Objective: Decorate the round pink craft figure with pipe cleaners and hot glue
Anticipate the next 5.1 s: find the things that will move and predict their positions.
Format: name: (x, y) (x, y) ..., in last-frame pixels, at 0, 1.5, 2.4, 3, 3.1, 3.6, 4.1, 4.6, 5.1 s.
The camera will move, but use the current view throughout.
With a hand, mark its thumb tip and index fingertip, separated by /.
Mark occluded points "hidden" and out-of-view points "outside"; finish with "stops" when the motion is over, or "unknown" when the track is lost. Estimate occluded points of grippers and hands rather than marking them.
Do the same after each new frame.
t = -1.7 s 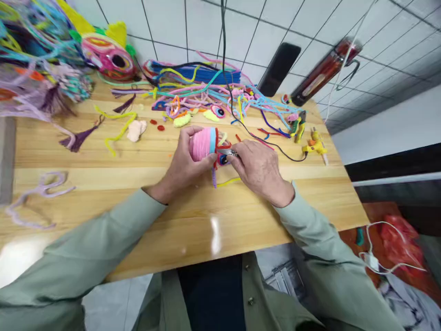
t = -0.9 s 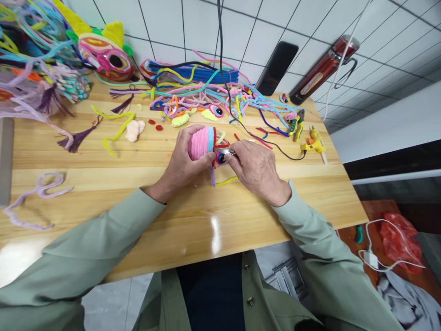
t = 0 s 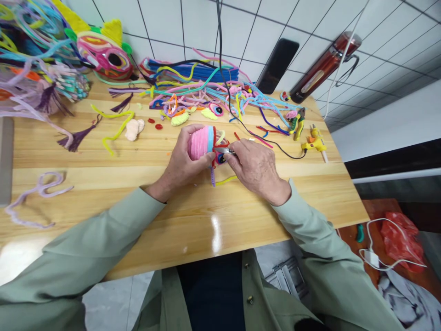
small metal thread snips: (227, 151) (227, 151) (227, 151) (227, 151) (227, 151) (230, 150) (228, 151) (227, 150) (246, 144)
right hand: (223, 153)/(227, 155) (224, 153)/(227, 155) (223, 152)/(226, 155) (223, 152)/(227, 155) (224, 153)/(227, 155) (224, 154)/(226, 155) (223, 152)/(227, 155) (223, 153)/(226, 155) (241, 145)/(243, 146)

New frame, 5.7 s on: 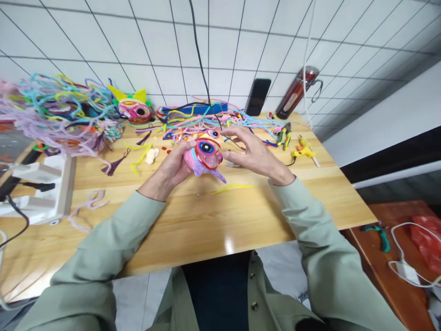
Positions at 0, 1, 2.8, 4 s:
round pink craft figure: (205, 154) (210, 151) (209, 132) (202, 139)
left hand: (199, 140)/(205, 141) (204, 125)/(213, 136) (204, 140)/(203, 116) (206, 145)/(199, 128)
right hand: (220, 154)/(217, 136) (213, 166)/(203, 138) unknown

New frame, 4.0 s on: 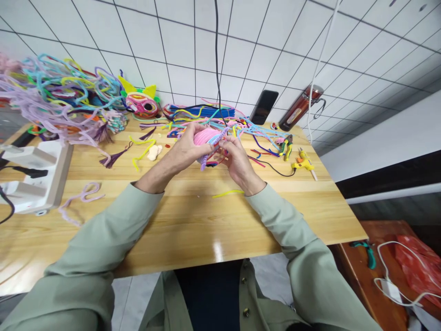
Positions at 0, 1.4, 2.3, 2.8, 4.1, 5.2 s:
round pink craft figure: (209, 141) (204, 145) (201, 165) hidden (204, 160) (203, 160)
left hand: (212, 148)/(207, 130) (199, 134)/(202, 133) (198, 153)/(200, 144) unknown
right hand: (216, 138)/(222, 140) (234, 124)/(230, 136) (249, 115)/(245, 124) (252, 161)/(250, 165) (205, 179)/(213, 150) (240, 171)/(243, 159)

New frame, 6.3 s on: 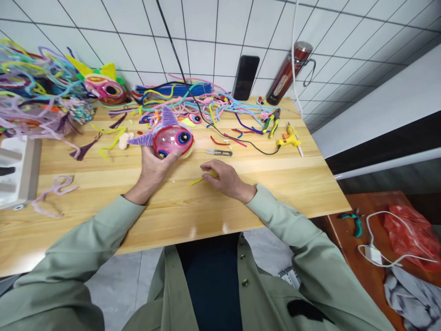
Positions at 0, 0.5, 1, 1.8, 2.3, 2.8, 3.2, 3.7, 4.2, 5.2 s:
round pink craft figure: (172, 141) (172, 114) (181, 146) stops
short red pipe cleaner: (242, 131) (242, 131) (242, 131) (244, 105) (221, 115) (216, 116) (234, 108) (238, 101) (238, 108) (228, 125)
left hand: (179, 149)/(161, 130) (177, 131)/(164, 116) (189, 154)/(174, 136) (192, 157)/(178, 138) (195, 159)/(177, 133) (196, 159)/(177, 134) (196, 160)/(178, 134) (195, 161)/(179, 134) (194, 159)/(180, 137) (192, 159)/(177, 135)
right hand: (198, 175)/(198, 169) (173, 179)/(174, 178) (260, 122)/(254, 121) (240, 113)/(244, 117) (221, 125)/(228, 123) (219, 119)/(228, 122) (237, 113)/(244, 117) (242, 109)/(248, 117) (242, 112)/(249, 117) (251, 121)/(250, 123)

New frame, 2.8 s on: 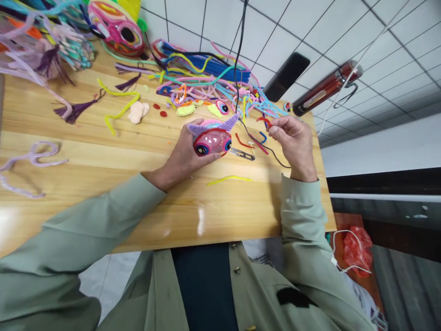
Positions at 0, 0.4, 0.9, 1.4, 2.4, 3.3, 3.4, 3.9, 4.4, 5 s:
short red pipe cleaner: (265, 120) (279, 115) (287, 109) (278, 114) (258, 128) stops
right hand: (267, 126)/(267, 128) (277, 120)/(280, 125) (283, 117)/(285, 127) (278, 119)/(282, 126) (275, 127)/(273, 128) (284, 121)/(274, 127) (266, 136)/(258, 137) (245, 153)/(238, 151) (239, 152)/(234, 151) (236, 154)/(232, 153)

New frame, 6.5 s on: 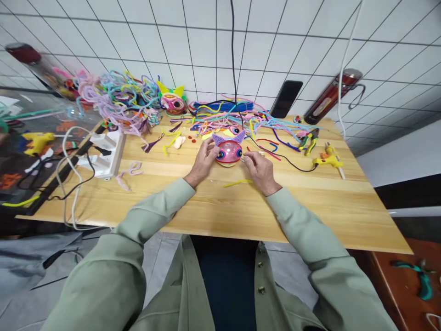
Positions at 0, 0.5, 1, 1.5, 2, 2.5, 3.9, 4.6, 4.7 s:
long bent yellow pipe cleaner: (172, 140) (184, 136) (169, 121) (279, 99) (300, 109) (288, 101) (255, 127) (252, 129) (251, 134)
left hand: (219, 148)/(217, 138) (186, 136)/(186, 142) (159, 135)/(159, 140) (226, 115)/(224, 125) (254, 148)/(247, 157) (251, 107)/(239, 129) (241, 119)/(233, 128) (238, 107)/(223, 124) (239, 112)/(220, 124)
right hand: (242, 155)/(241, 157) (245, 155)/(244, 154) (248, 153)/(247, 153) (277, 97)/(262, 99) (320, 71)/(293, 92) (274, 98)/(257, 113) (241, 122)/(241, 135) (239, 123)/(234, 125) (239, 124)/(235, 129)

